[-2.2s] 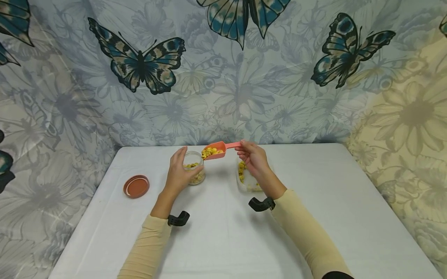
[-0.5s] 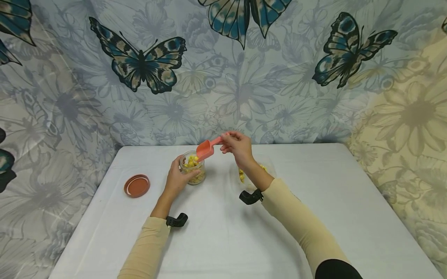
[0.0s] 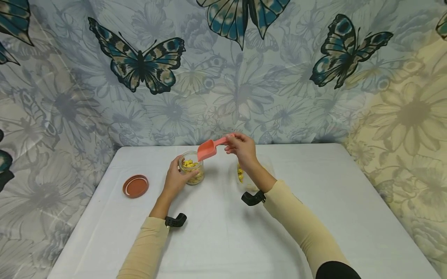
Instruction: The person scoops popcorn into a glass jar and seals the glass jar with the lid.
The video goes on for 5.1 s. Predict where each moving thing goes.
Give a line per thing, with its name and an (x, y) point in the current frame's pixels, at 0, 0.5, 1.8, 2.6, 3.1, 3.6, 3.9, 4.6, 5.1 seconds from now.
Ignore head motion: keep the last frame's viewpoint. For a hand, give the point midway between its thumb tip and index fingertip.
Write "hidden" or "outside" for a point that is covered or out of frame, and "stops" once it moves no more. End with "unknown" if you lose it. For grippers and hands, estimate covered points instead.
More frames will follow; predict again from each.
pink plastic scoop: (210, 149) (213, 149) (220, 149) (228, 147) (232, 145) (236, 144) (240, 144) (246, 144) (249, 147)
right hand: (233, 135) (239, 136) (250, 138) (259, 136) (263, 134) (266, 131) (271, 130) (277, 131) (280, 133)

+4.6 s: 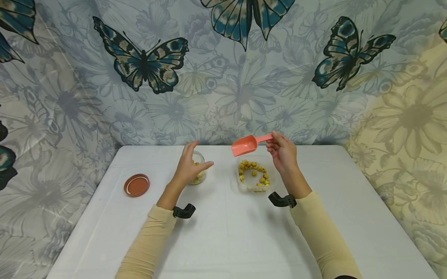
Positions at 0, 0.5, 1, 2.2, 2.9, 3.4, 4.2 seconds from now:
pink plastic scoop: (248, 144) (250, 147) (256, 150) (265, 156) (252, 161) (263, 165) (255, 174)
left hand: (211, 151) (220, 155) (228, 160) (245, 173) stops
right hand: (279, 132) (282, 134) (287, 137) (283, 145) (269, 151) (272, 152) (278, 160)

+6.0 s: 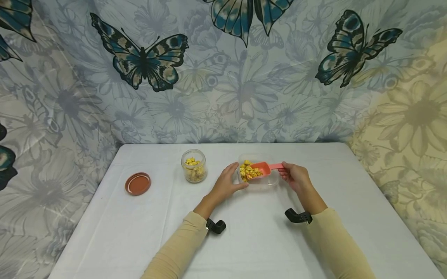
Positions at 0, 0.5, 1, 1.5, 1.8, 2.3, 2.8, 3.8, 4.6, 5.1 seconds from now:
pink plastic scoop: (263, 169) (264, 168) (266, 168) (266, 168) (266, 168) (266, 167) (266, 166) (264, 164) (257, 161) (254, 158)
right hand: (288, 164) (291, 163) (292, 163) (293, 162) (292, 162) (293, 162) (292, 161) (290, 158) (284, 154) (281, 150)

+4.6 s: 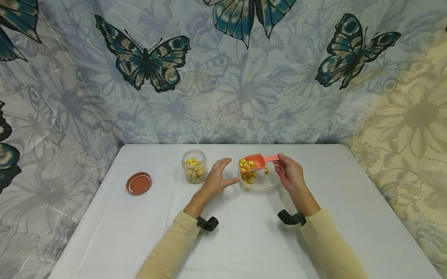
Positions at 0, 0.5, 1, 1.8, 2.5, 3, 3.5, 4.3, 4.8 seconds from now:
pink plastic scoop: (258, 161) (254, 158) (250, 155) (239, 149) (224, 147) (217, 149) (215, 149) (211, 147) (212, 147)
left hand: (242, 169) (240, 166) (234, 159) (221, 155) (206, 154) (200, 156) (198, 160) stops
right hand: (285, 155) (281, 150) (277, 147) (266, 140) (251, 138) (245, 138) (242, 139) (232, 134) (235, 134)

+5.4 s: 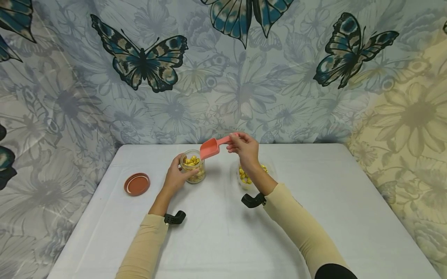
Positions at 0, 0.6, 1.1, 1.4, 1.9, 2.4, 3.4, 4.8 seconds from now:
pink plastic scoop: (212, 147) (215, 147) (225, 145) (236, 146) (253, 151) (259, 160) (258, 168) (259, 171)
right hand: (237, 134) (242, 133) (255, 133) (267, 135) (285, 142) (290, 152) (287, 162) (297, 165)

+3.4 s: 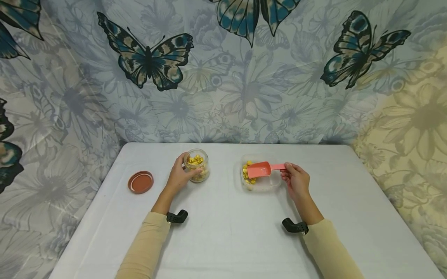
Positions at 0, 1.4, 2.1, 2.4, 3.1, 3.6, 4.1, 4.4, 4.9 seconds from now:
right hand: (292, 163) (302, 166) (301, 153) (284, 151) (250, 151) (226, 158) (215, 160) (212, 160) (206, 160)

